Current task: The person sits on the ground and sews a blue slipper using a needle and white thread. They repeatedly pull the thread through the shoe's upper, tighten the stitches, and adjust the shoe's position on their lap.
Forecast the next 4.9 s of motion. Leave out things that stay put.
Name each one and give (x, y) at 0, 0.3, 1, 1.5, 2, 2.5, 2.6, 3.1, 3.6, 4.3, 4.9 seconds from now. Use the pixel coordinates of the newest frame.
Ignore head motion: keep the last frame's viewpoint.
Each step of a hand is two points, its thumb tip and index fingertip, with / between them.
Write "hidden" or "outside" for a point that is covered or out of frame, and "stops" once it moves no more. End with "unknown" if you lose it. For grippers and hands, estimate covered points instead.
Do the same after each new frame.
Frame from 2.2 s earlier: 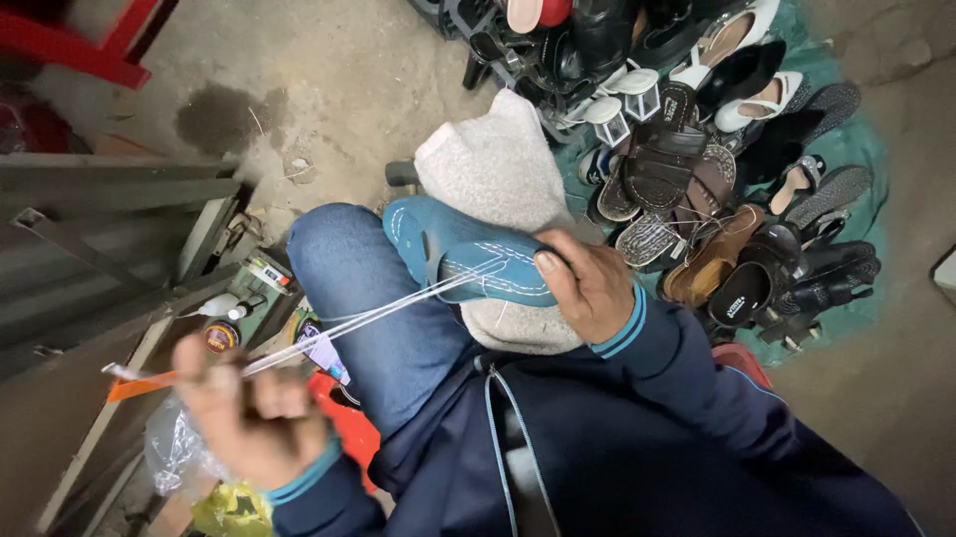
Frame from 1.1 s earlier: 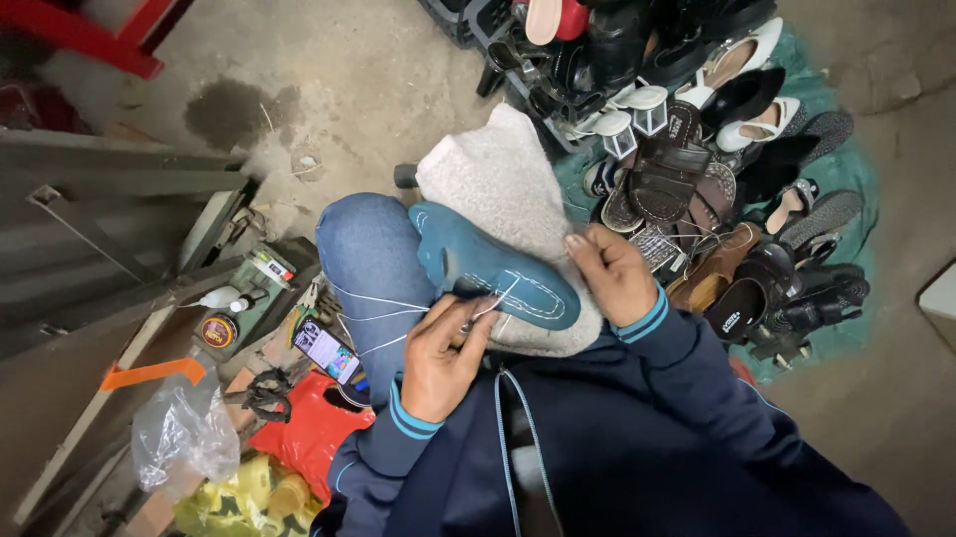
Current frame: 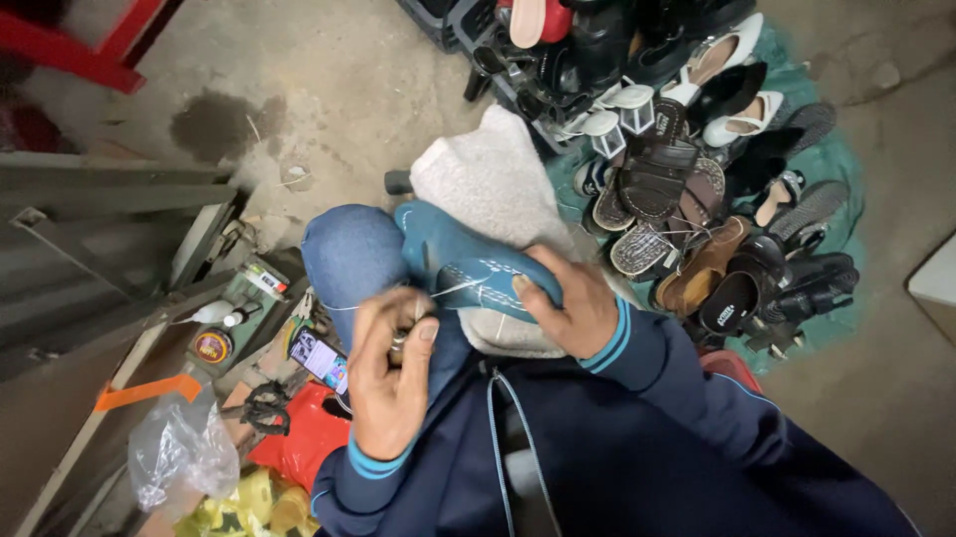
sewing awl needle: (409, 322) (460, 304) (476, 299) (478, 301) (472, 297) (481, 294) (481, 294) (347, 362) (331, 399) (389, 460) (397, 457)
white thread: (448, 289) (394, 307) (396, 310) (396, 312) (394, 307) (395, 306) (396, 306) (424, 312) (425, 327) (459, 358) (482, 368)
left hand: (424, 324)/(427, 314) (456, 339)/(454, 304) (467, 332)/(473, 300) (475, 327)/(476, 292) (466, 336)/(466, 298) (476, 325)/(479, 288) (479, 324)/(481, 286) (367, 359)/(346, 340) (358, 405)/(340, 411) (403, 461)/(405, 470) (397, 466)/(406, 476)
right hand: (518, 282)/(524, 274) (517, 281)/(526, 277) (520, 279)/(530, 281) (521, 280)/(527, 276) (520, 278)/(529, 280) (521, 278)/(530, 279) (520, 279)/(528, 279) (522, 279)/(532, 280) (515, 280)/(525, 269) (533, 291)/(552, 287) (551, 308)/(572, 304)

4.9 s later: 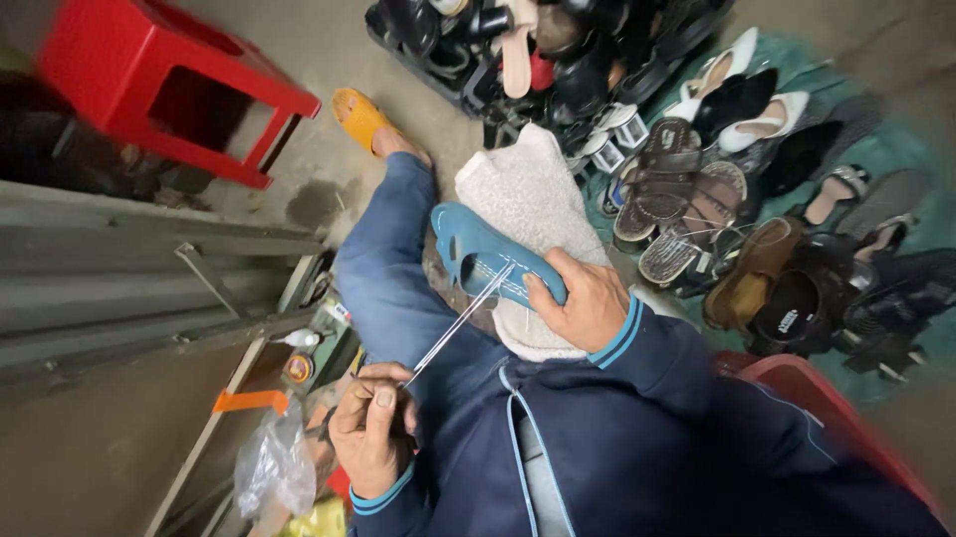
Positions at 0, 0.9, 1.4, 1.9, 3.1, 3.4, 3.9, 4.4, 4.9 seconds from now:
blue slipper: (490, 257) (458, 272) (445, 246) (457, 266) stops
sewing awl needle: (388, 388) (382, 379) (363, 307) (388, 323) (382, 338) (381, 341) (361, 329) (396, 309) (419, 310)
white thread: (460, 321) (437, 336) (414, 283) (436, 315) (431, 291) (430, 286) (423, 290) (433, 288) (446, 287)
left hand: (385, 391)/(398, 409) (386, 368)/(398, 371) (357, 300)/(365, 302) (405, 343)/(382, 300) unknown
right hand: (530, 279)/(552, 277) (477, 294)/(491, 279) (445, 274)/(436, 256) (409, 385)/(425, 373) (473, 249)/(453, 228) (486, 273)/(493, 278) (495, 266)/(495, 263) (497, 262)/(494, 252) (493, 261)/(498, 259)

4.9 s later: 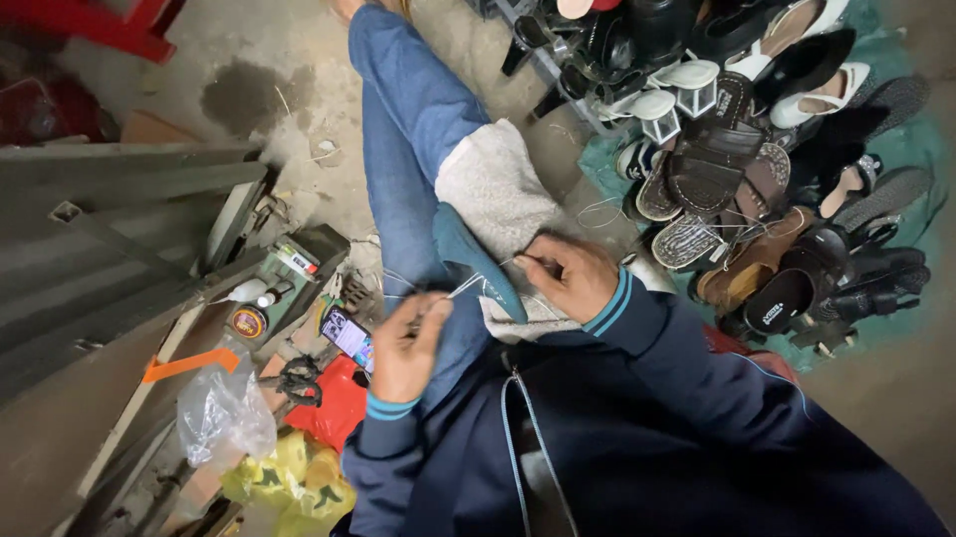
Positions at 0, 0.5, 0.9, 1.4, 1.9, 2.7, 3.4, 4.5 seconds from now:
blue slipper: (475, 261) (484, 262) (482, 261) (479, 257) (488, 251) (491, 248) (490, 249) (489, 257)
sewing awl needle: (426, 313) (363, 329) (469, 299) (449, 302) (428, 283) (483, 278) (318, 355) (480, 277)
white thread: (460, 288) (434, 286) (410, 283) (422, 269) (420, 259) (416, 265) (423, 289) (416, 262)
left hand: (443, 304)/(448, 301) (380, 312)/(374, 304) (476, 298)/(481, 292) (454, 294)/(470, 318) (426, 278)/(445, 298) (481, 300)/(484, 268) (320, 352)/(284, 328) (486, 293)/(480, 262)
right hand: (523, 263)/(528, 260) (565, 243)/(577, 256) (626, 214)/(629, 263) (501, 302)/(511, 237) (522, 252)/(513, 233) (520, 256)/(513, 232) (522, 260)/(516, 232) (574, 236)/(584, 210)

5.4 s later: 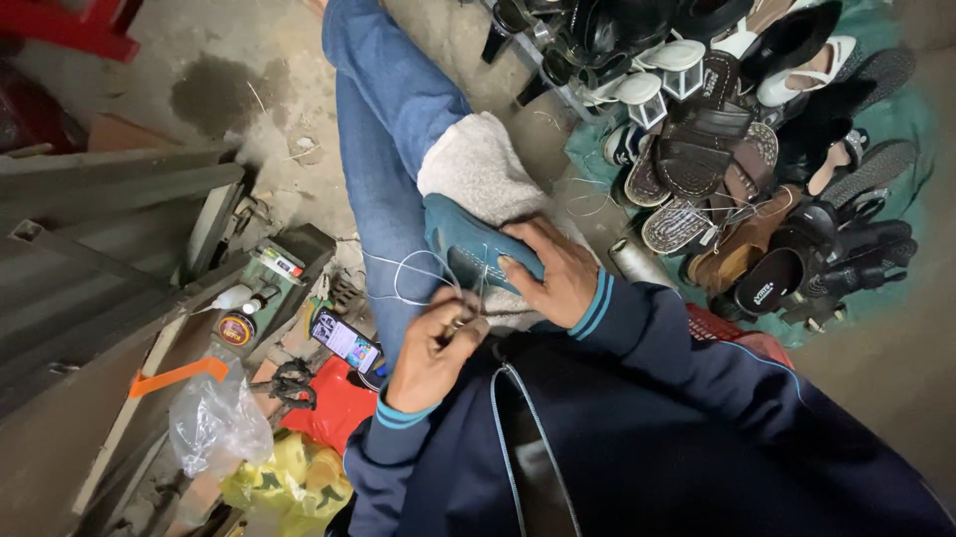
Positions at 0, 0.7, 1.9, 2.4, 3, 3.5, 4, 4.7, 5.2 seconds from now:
blue slipper: (478, 246) (480, 238) (485, 238) (485, 239) (484, 237) (485, 241) (480, 247) (460, 249) (479, 266)
sewing awl needle: (472, 309) (412, 288) (466, 273) (470, 275) (467, 271) (340, 317) (222, 383) (227, 437) (389, 359)
white thread: (415, 274) (423, 263) (414, 254) (414, 256) (415, 254) (418, 273) (379, 310) (363, 371) (547, 404)
left hand: (485, 319)/(479, 330) (426, 295)/(426, 296) (463, 290)/(470, 268) (466, 286)/(474, 264) (474, 285)/(475, 272) (363, 303)/(305, 291) (258, 396)/(231, 371) (264, 445)/(224, 406) (414, 383)/(370, 338)
right hand: (506, 257)/(504, 230) (512, 243)/(508, 215) (512, 239)/(506, 217) (513, 239)/(506, 216) (513, 240)/(506, 217) (511, 245)/(507, 218) (506, 261)/(509, 216) (445, 348)/(461, 332) outside/(605, 531)

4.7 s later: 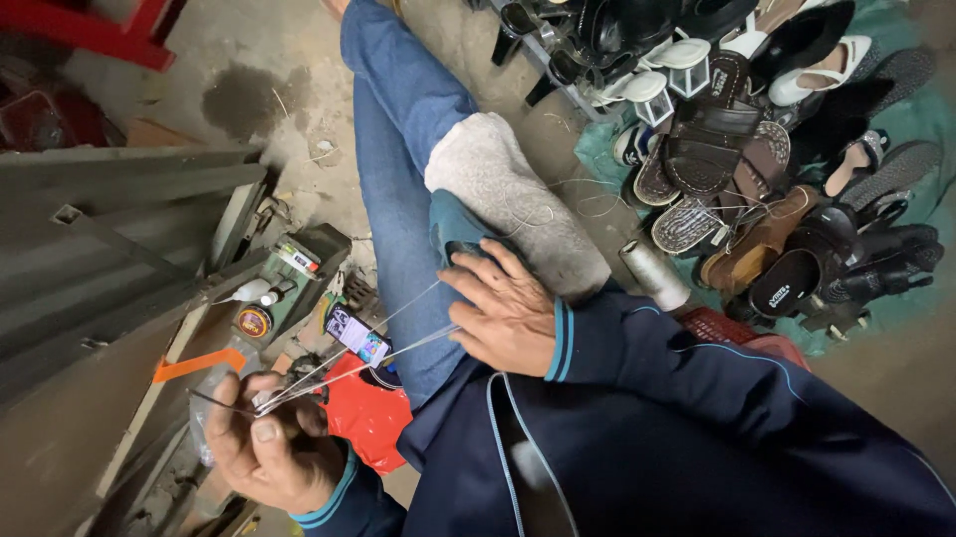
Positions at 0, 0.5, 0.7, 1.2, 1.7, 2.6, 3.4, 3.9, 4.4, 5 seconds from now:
blue slipper: (460, 234) (479, 252) stops
sewing awl needle: (236, 407) (394, 347) (384, 314) (466, 250) (449, 255) (114, 470) (212, 423) (353, 334) (450, 279) (407, 298)
white thread: (366, 352) (529, 369) (612, 361) (534, 226) (505, 261) (376, 313) (377, 311) (426, 289) (489, 245) (439, 276)
left hand: (270, 417)/(235, 379) (418, 371)/(377, 327) (406, 328)/(385, 300) (490, 260)/(483, 273) (476, 267)/(482, 281) (177, 440)/(176, 454) (224, 400)/(212, 395) (373, 314)/(376, 310) (460, 285)/(450, 262) (444, 284)/(456, 303)
right hand: (447, 333)/(463, 319) (568, 517)/(581, 491) outside (585, 251)/(579, 228) (524, 248)/(505, 228) (554, 223)/(550, 215) (562, 217)/(559, 209) (527, 267)/(532, 282) (573, 211)/(559, 245) (491, 336)/(482, 340)

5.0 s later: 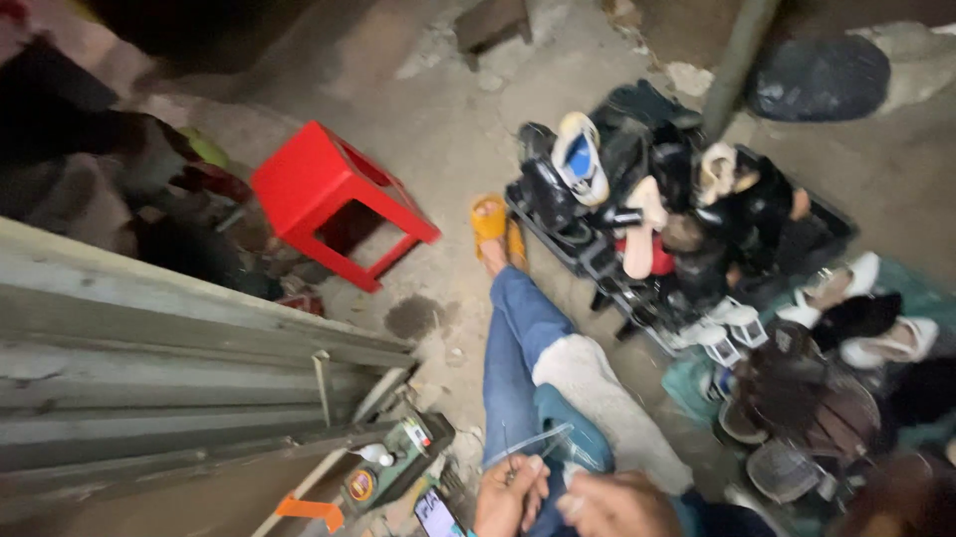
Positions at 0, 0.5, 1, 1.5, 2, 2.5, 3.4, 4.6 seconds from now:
sewing awl needle: (508, 462) (506, 457) (527, 492) (448, 505) (444, 483) (542, 456) (458, 457) (581, 450)
white thread: (538, 443) (536, 445) (524, 444) (514, 454) (525, 440) (512, 432) (514, 429) (513, 424)
left hand: (540, 456)/(548, 478) (534, 462)/(544, 475) (550, 473)/(557, 478) (443, 489)/(455, 498) (458, 472)/(450, 458) (551, 458)/(552, 467) (480, 459)/(463, 448) (584, 466)/(596, 439)
right hand: (578, 500)/(569, 505) outside (589, 431)/(586, 404) (587, 433)/(588, 417) (661, 414)/(680, 429) (592, 442)/(595, 405) (601, 416)/(597, 403) (612, 419)/(610, 403)

